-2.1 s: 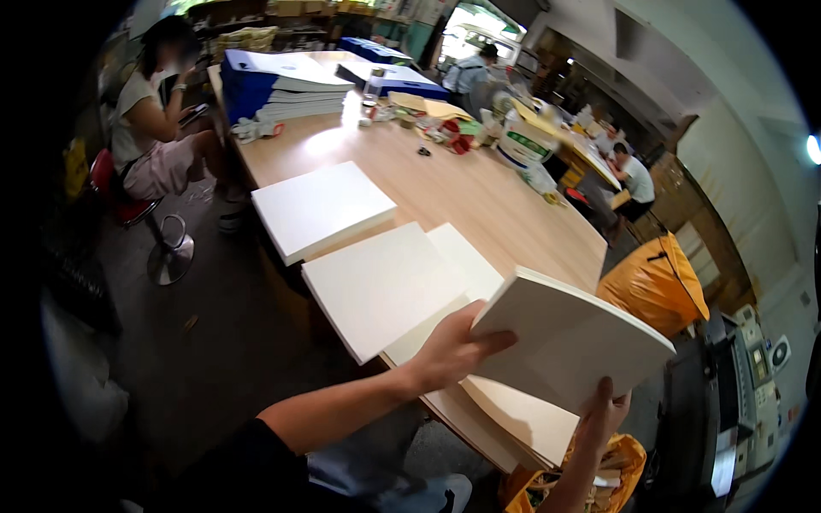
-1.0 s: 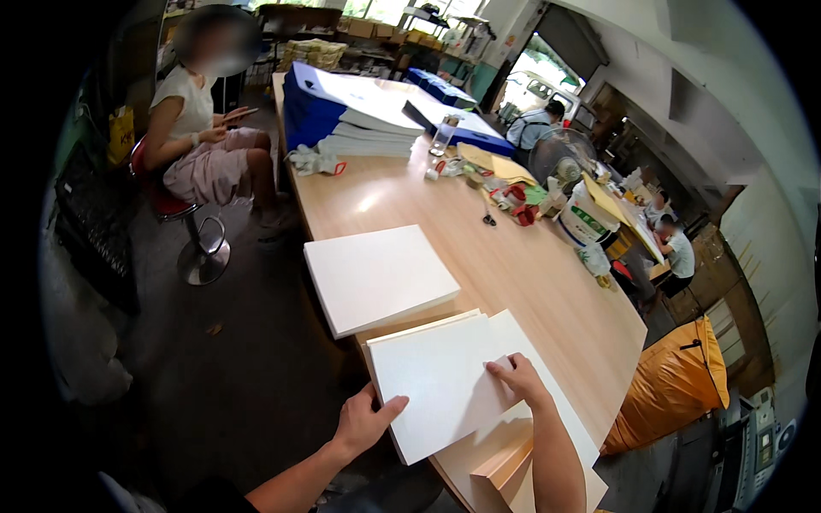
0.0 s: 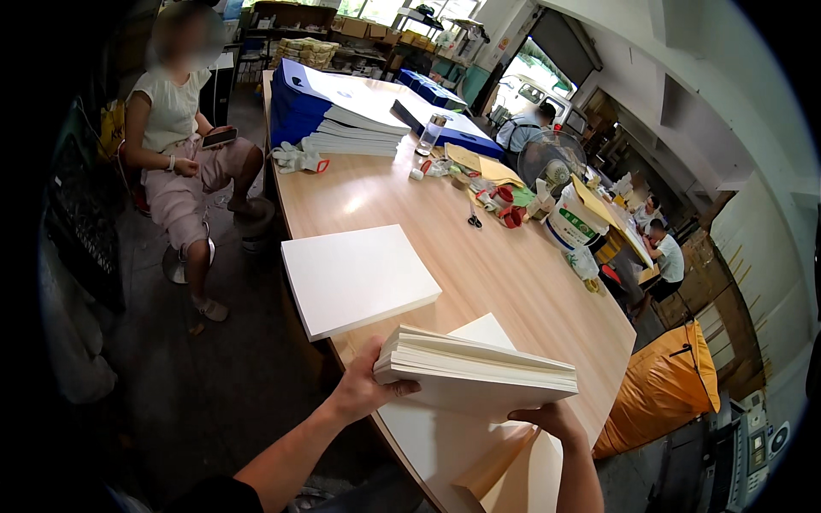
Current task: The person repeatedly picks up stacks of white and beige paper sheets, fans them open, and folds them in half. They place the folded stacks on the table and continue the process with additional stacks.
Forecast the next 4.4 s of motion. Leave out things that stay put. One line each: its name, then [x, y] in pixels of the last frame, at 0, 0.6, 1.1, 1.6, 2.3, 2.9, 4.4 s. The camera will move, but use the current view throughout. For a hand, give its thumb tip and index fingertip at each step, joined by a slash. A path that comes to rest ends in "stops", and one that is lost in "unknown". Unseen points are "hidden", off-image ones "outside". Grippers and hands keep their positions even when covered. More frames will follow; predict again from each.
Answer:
stack of white paper sheets: [475, 376] [454, 373] [443, 368] [454, 378] [336, 461] [339, 432] [383, 261]
stack of white paper sheets: [485, 348] [465, 351] [456, 347] [462, 357] hidden hidden hidden
left hand: [420, 386]/[403, 355] [393, 377]/[385, 345] [383, 377]/[382, 348] [395, 390]/[395, 361] [266, 449]/[285, 447] [217, 418]/[243, 405] [315, 282]/[329, 280]
right hand: [509, 414]/[517, 385] [495, 406]/[503, 375] [492, 409]/[492, 377] [491, 409]/[496, 378] [410, 480]/[414, 467] [480, 466]/[435, 457] outside

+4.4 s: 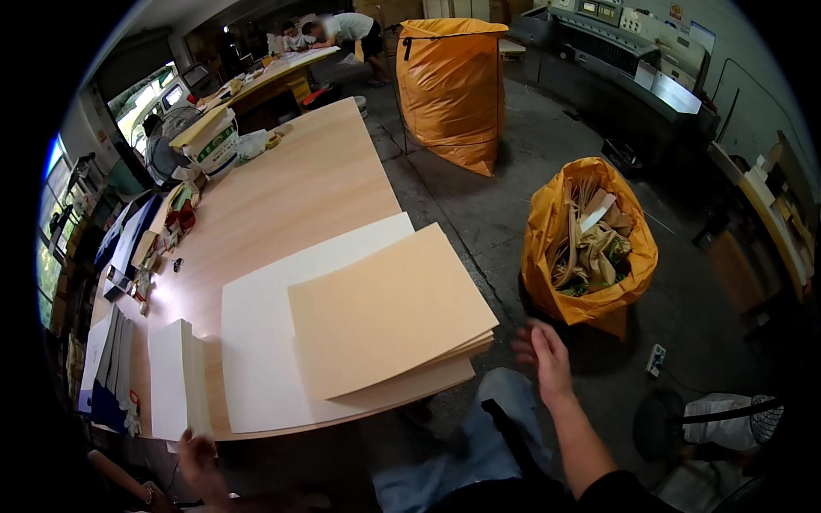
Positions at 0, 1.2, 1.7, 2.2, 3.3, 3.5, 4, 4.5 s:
stack of beige paper sheets: [389, 309] [384, 312] [383, 309] [386, 305] [372, 311] [366, 313] [369, 318] [373, 319]
left hand: [179, 445]/[183, 429] [356, 383]/[306, 354] [350, 382]/[310, 353] [319, 365]/[307, 341] [307, 379]/[297, 354] [268, 371]/[272, 346] [269, 282]/[291, 285] [267, 282]/[290, 283]
right hand: [532, 334]/[523, 327] [494, 318]/[486, 296] [493, 319]/[486, 296] [480, 287]/[469, 293] [454, 282]/[448, 289] [495, 272]/[470, 281] [474, 294]/[460, 289] [498, 298]/[467, 292]

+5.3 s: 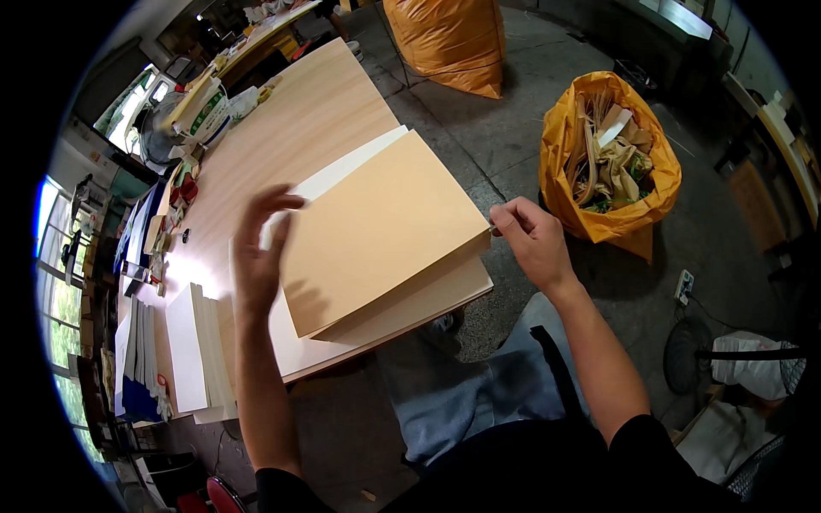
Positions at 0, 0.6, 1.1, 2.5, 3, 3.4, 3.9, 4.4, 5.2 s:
stack of beige paper sheets: [382, 235] [385, 233] [382, 234] [384, 233] [385, 232] [386, 230] [379, 229] [374, 234] [361, 237]
left hand: [281, 217]/[283, 193] [341, 188]/[335, 195] [340, 188]/[335, 194] [351, 189]/[346, 188] [349, 187]/[344, 186] [342, 185]/[339, 184] [369, 214]/[370, 206] [378, 251]/[383, 240] [407, 286]/[381, 223]
right hand: [496, 215]/[498, 223] [472, 244]/[479, 221] [465, 242]/[484, 229] [465, 250]/[482, 214] [460, 254]/[479, 220] [455, 259]/[477, 210] [472, 220]/[480, 221] [470, 214]/[510, 231] [423, 155]/[442, 183]

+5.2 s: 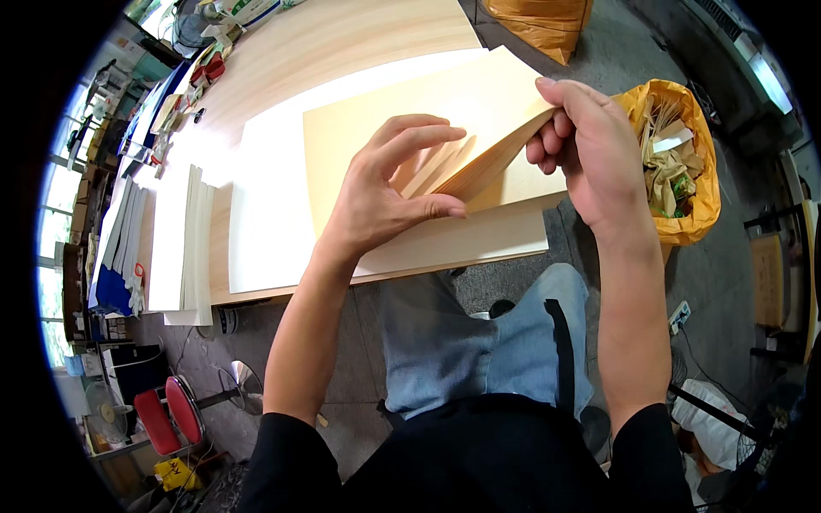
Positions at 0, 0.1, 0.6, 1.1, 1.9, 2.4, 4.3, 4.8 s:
stack of beige paper sheets: [430, 144] [430, 138] [431, 138] [439, 124] [441, 122] stops
left hand: [470, 218]/[457, 136] [466, 213]/[455, 137] [449, 162]/[432, 99] [466, 204]/[454, 142] [466, 196]/[460, 143] [441, 157]/[451, 115] [451, 183]/[464, 148] [461, 203]/[461, 150]
right hand: [545, 81]/[556, 119] [545, 80]/[556, 118] [535, 73]/[557, 130] [540, 80]/[549, 123] [536, 79]/[555, 120] [542, 76]/[548, 124] [536, 83]/[533, 120] [540, 78]/[533, 119]

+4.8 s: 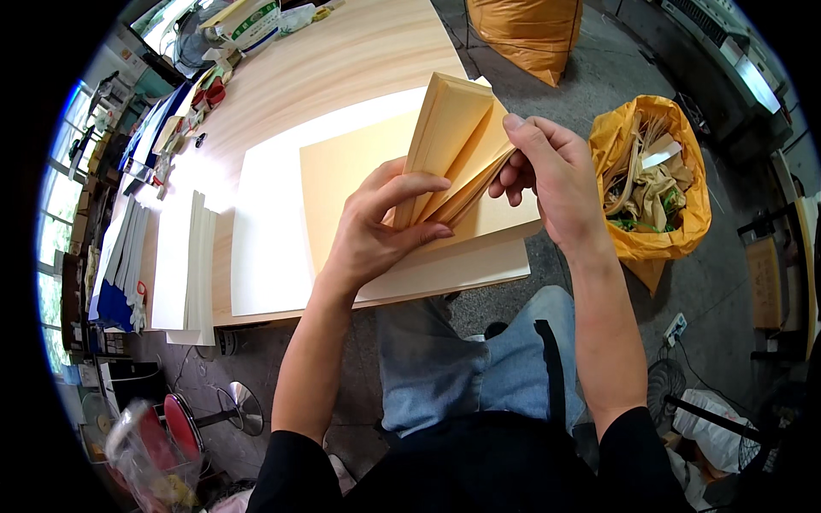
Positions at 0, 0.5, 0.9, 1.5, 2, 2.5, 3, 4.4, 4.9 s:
left hand: [447, 234]/[445, 185] [434, 206]/[451, 172] [448, 234]/[453, 187] [423, 205]/[453, 176] [445, 239]/[453, 193] [445, 235]/[450, 187] [432, 211]/[463, 182] [445, 239]/[456, 197] [442, 235]/[456, 197]
right hand: [515, 115]/[510, 154] [506, 133]/[510, 168] [519, 126]/[511, 156] [523, 173]/[538, 204] [508, 138]/[519, 180] [511, 139]/[523, 183] [507, 147]/[511, 186] [524, 145]/[527, 182] [553, 110]/[486, 142]

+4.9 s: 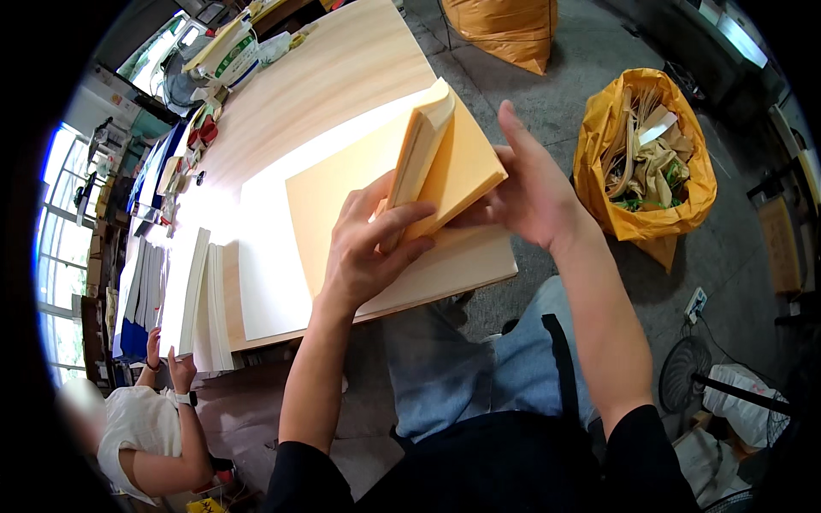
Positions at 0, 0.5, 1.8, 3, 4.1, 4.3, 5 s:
stack of beige paper sheets: [400, 177] [393, 178] [391, 162] [284, 291] [245, 292] stops
left hand: [423, 245]/[427, 208] [438, 233]/[442, 187] [302, 210]/[290, 194] [269, 373]/[272, 348] [249, 311]/[260, 320] [395, 219]/[385, 225] [414, 219]/[412, 211]
right hand: [509, 103]/[452, 147] [479, 151]/[458, 153] [467, 147]/[481, 117] [326, 135]/[332, 144] [542, 203]/[537, 219] [531, 205]/[533, 220] [484, 174]/[518, 202]

